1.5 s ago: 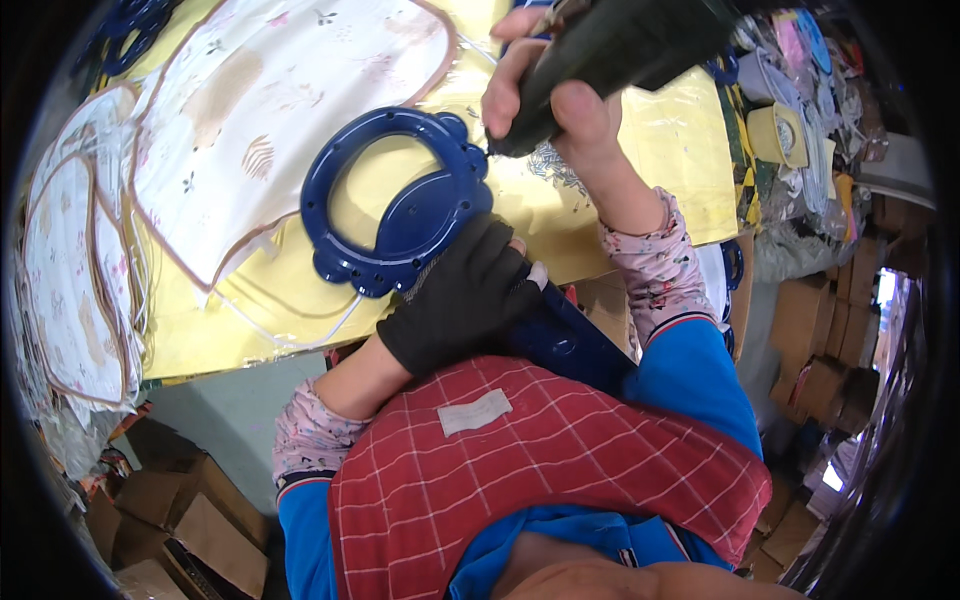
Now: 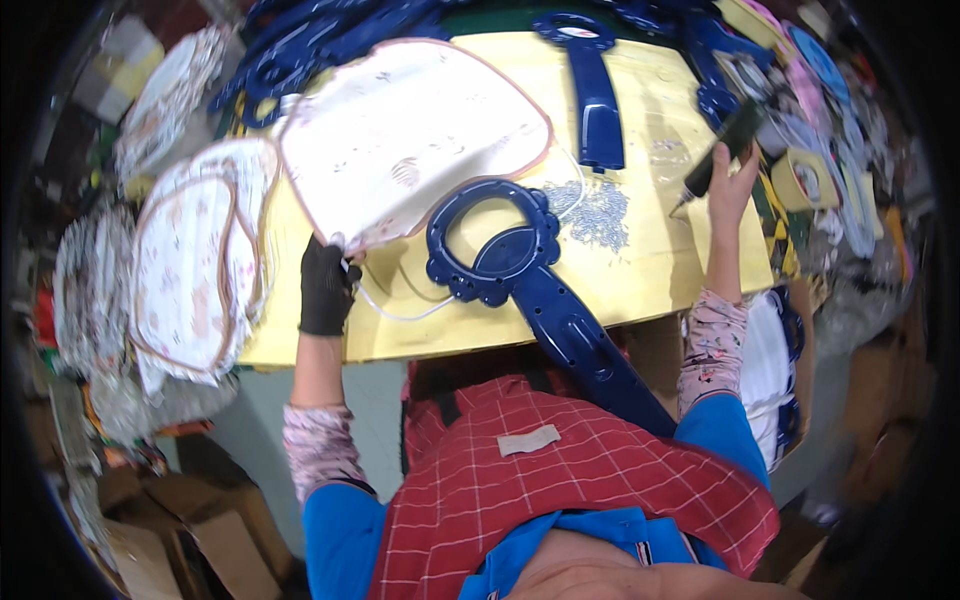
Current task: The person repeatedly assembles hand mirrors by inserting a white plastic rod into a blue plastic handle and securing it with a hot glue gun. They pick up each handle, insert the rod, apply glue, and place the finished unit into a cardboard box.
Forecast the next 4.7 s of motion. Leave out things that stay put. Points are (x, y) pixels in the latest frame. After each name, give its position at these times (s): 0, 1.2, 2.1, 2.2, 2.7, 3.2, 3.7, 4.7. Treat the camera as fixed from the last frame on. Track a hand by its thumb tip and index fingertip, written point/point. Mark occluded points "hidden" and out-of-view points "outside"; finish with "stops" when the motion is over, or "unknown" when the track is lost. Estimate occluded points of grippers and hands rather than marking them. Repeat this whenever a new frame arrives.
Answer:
blue plastic ring handle: (552, 312) (798, 370) (818, 390) (816, 391) (817, 379) hidden hidden hidden
printed fabric canopy with white rods: (408, 142) (700, 426) (764, 392) (763, 390) (765, 390) hidden hidden hidden
blue plastic ring handle: (591, 87) (591, 87) (605, 88) (592, 73) (424, 151) (569, 266) (626, 237) (562, 328)
printed fabric canopy with white rods: (185, 274) (185, 274) (185, 274) (185, 274) (185, 274) (185, 274) (215, 221) (411, 214)
left hand: (335, 242)/(338, 229) (669, 333)/(731, 334) (577, 105)/(582, 122) (558, 90)/(561, 103) (476, 240)/(480, 212) (484, 375)/(513, 346) (237, 288)/(231, 284) (464, 321)/(472, 303)
right hand: (724, 146)/(743, 138) (715, 437)/(707, 423) (691, 488)/(690, 479) (696, 493)/(696, 485) (718, 478)/(714, 472) (669, 252)/(561, 167) (646, 270)/(619, 243) (569, 295)/(562, 299)

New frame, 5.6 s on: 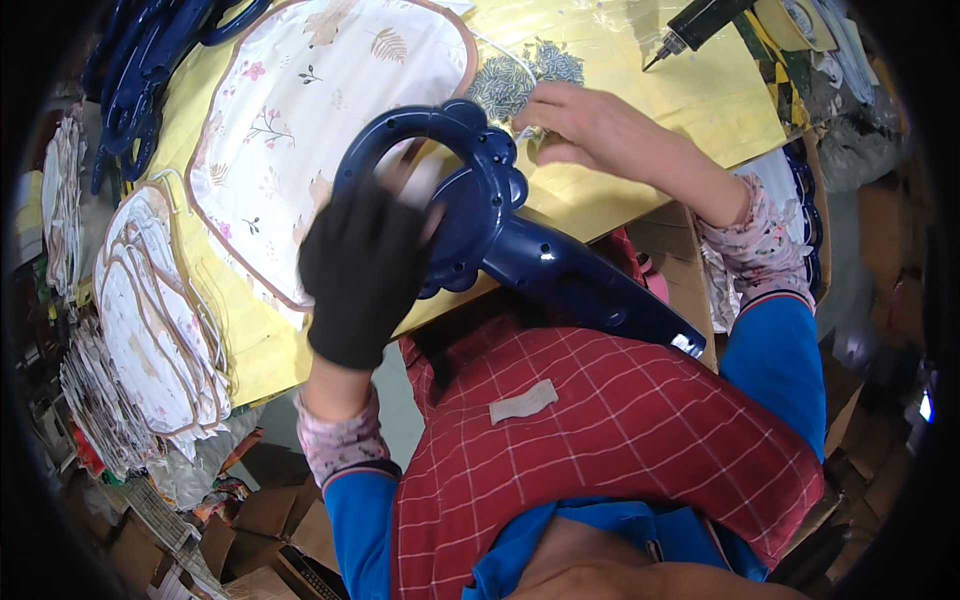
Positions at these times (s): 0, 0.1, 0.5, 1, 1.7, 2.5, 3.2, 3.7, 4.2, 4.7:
blue plastic ring handle: (528, 258) (528, 256) (516, 298) (517, 304) (539, 284) (554, 290) (554, 290) (552, 277) (549, 253) (545, 251)
printed fabric canopy with white rods: (322, 127) (304, 128) (340, 104) (375, 101) (287, 147) (308, 111) (308, 131) (332, 131) stops
left hand: (417, 217)/(415, 180) (477, 144)/(464, 113) (456, 175)/(417, 196) (422, 164)/(407, 184) (455, 120)/(444, 98) (464, 138)/(489, 113) (475, 108)/(483, 83) (411, 213)/(421, 201) (414, 286)/(402, 282) (432, 290)/(429, 286)
right hand: (542, 165)/(540, 137) (534, 139)/(528, 115) (520, 185)/(539, 149) (500, 199)/(534, 187) (482, 120)/(477, 108) (547, 152)/(538, 138) (555, 178)/(540, 158) (545, 174)/(520, 167) (704, 45)/(707, 15) (762, 32)/(770, 20)

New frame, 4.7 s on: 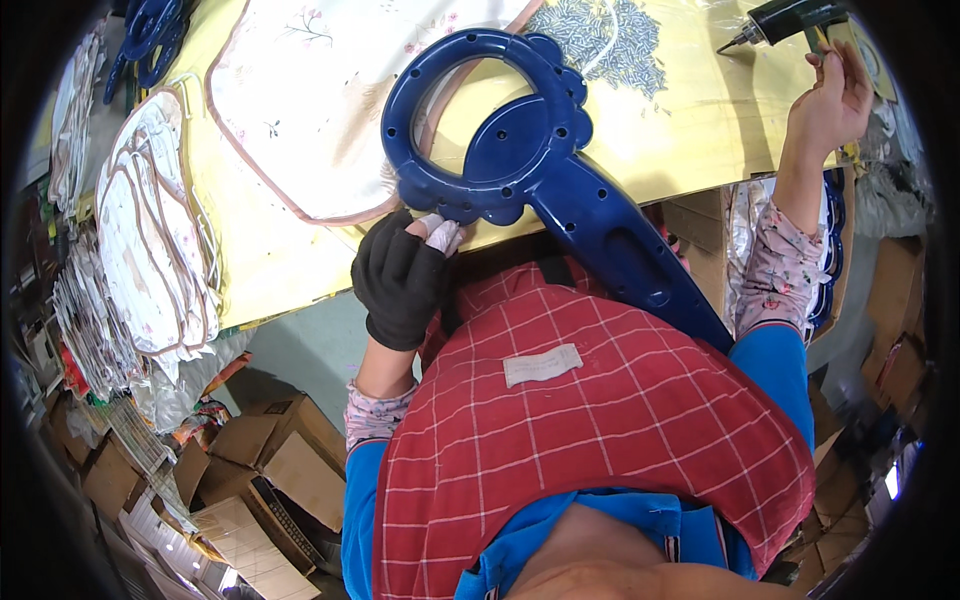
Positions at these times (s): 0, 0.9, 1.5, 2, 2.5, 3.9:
dark green electric screwdriver: (792, 16) (815, 69) (784, 57) (719, 42) (577, 145) hidden
blue plastic ring handle: (578, 207) (611, 220) (610, 218) (609, 196) (604, 196) (567, 157)
printed fabric canopy with white rods: (330, 90) (330, 90) (330, 90) (330, 90) (330, 90) outside
left hand: (452, 225)/(451, 220) (609, 220)/(644, 204) (613, 215)/(650, 200) (620, 198)/(631, 162) (618, 175)/(635, 143) (269, 142)/(205, 124)
right hand: (833, 56)/(843, 48) (849, 115)/outside (793, 99)/outside (659, 161)/outside (459, 286)/(366, 148) outside

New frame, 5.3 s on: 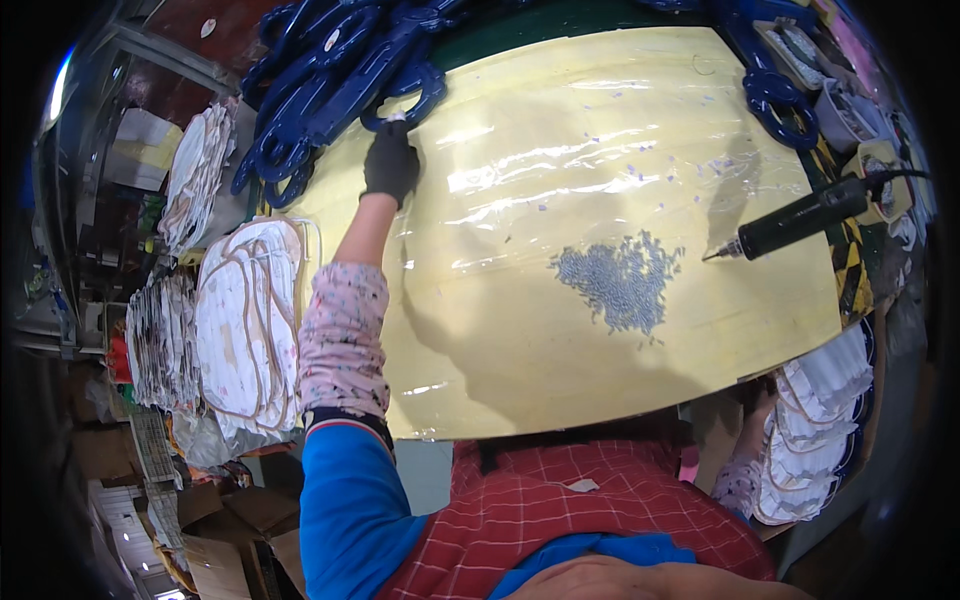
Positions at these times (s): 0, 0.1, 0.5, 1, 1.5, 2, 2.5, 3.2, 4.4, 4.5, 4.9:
blue plastic ring handle: (348, 97) (348, 97) (348, 78) (509, 265) (683, 237) (644, 351) (637, 367) (637, 372) (555, 394) (563, 396) (549, 419)
printed fabric canopy with white rods: (233, 333) (233, 333) (233, 333) (233, 333) (222, 341) (337, 320) (377, 315) (377, 303) (415, 248) (412, 248) (444, 240)
left hand: (405, 140)/(400, 110) (403, 137)/(404, 119) (319, 131)/(320, 105) (499, 425)/(517, 412) (267, 385)/(254, 368) (456, 397)/(456, 368) (507, 409)/(505, 395) (511, 397)/(516, 376) (406, 400)/(393, 366) (426, 382)/(418, 355) (510, 302)/(489, 299)
right hand: (761, 375)/(761, 366) (765, 387)/(766, 377) (816, 375)/(818, 361) (513, 209)/(504, 228) (714, 264)/(660, 252) (641, 322)/(631, 310) (628, 331)/(620, 313) (629, 339)/(623, 322) (556, 383)/(579, 343) (575, 333)/(589, 302) (572, 340)/(588, 313)

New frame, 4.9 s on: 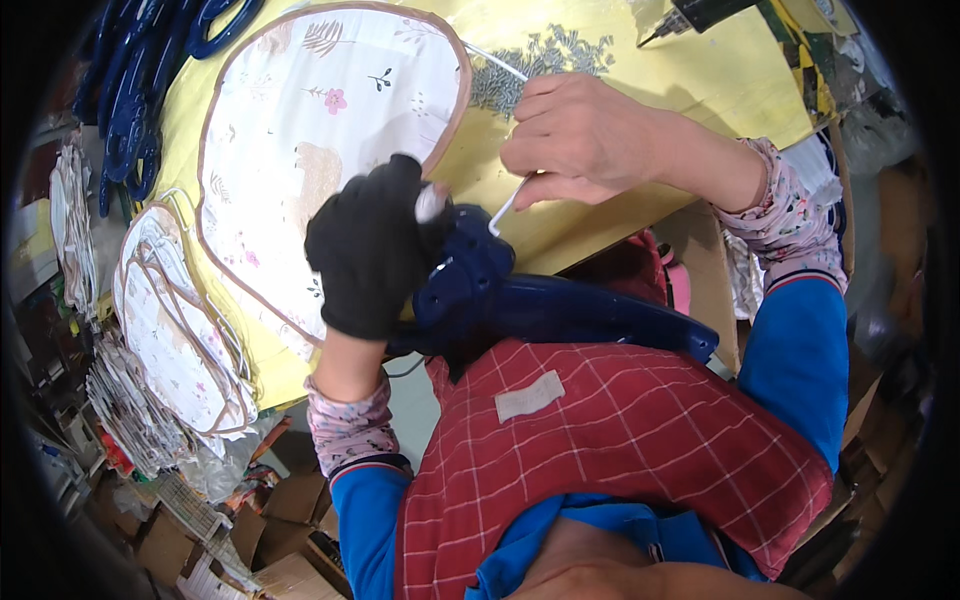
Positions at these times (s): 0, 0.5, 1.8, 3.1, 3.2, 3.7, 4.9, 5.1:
dark green electric screwdriver: (705, 12) (705, 12) (705, 12) (705, 12) outside (532, 45) (350, 371) (346, 366)
blue plastic ring handle: (533, 307) (522, 316) (541, 258) (530, 249) (530, 249) (564, 261) (549, 255) (551, 251)
printed fabric canopy with white rods: (330, 142) (318, 135) (308, 151) stops
left hand: (435, 184)/(409, 189) (414, 187)/(403, 207) (521, 164)/(518, 155) (399, 295)/(392, 279) (440, 282)/(423, 255) (562, 260)/(592, 240) (573, 246)/(585, 222) (575, 229)/(577, 201)
right hand: (529, 204)/(538, 166) (485, 211)/(518, 200) (619, 120)/(619, 112) (774, 12)/(802, 8) outside (798, 43)/outside (445, 403)/(322, 197) (404, 392)/(321, 239)

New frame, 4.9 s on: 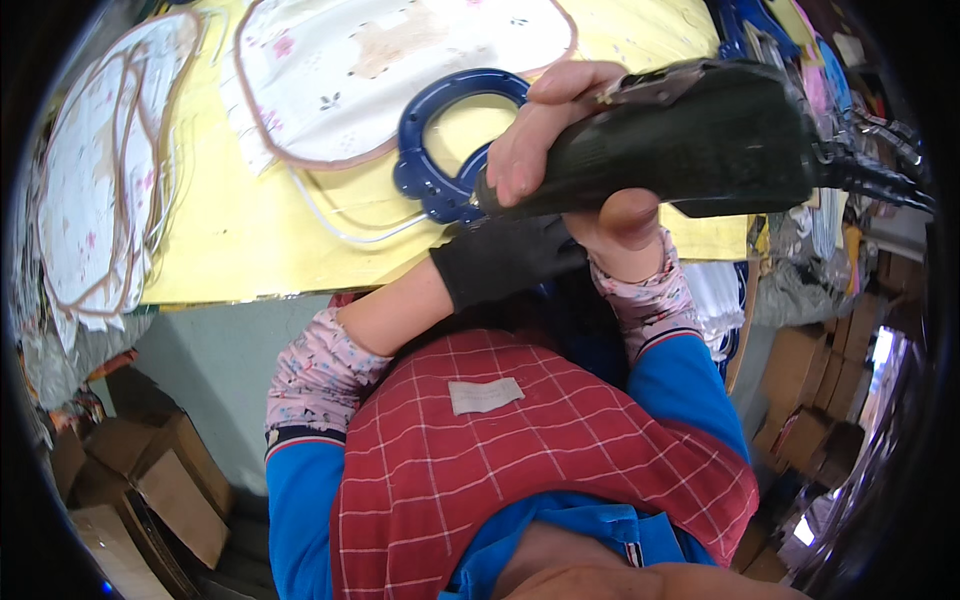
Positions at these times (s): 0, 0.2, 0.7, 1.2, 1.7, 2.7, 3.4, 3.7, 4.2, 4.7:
dark green electric screwdriver: (660, 147) (580, 162) (607, 146) (799, 182) stops
blue plastic ring handle: (543, 255) (539, 256) (553, 248) (590, 232) (590, 232) (575, 205) (763, 320) hidden hidden hidden
printed fabric canopy with white rods: (382, 60) (382, 60) (382, 60) (382, 60) outside outside (693, 332) (730, 342) hidden hidden
left hand: (558, 260)/(579, 243) (562, 247)/(577, 225) (535, 272)/(560, 252) (339, 141)/(340, 119) (302, 45)/(309, 22) (395, 18)/outside (551, 214)/(587, 212) (523, 166)/(546, 158) outside (471, 33)/(481, 9)
right hand: (660, 226)/(536, 66) (565, 234)/(480, 93) (643, 225)/(506, 60) (842, 237)/(814, 115) (772, 137)/(791, 152) (580, 300)/(573, 279) (701, 344)/(695, 332) (722, 314)/(714, 305) (646, 369)/(636, 358) (734, 351)/(686, 301)

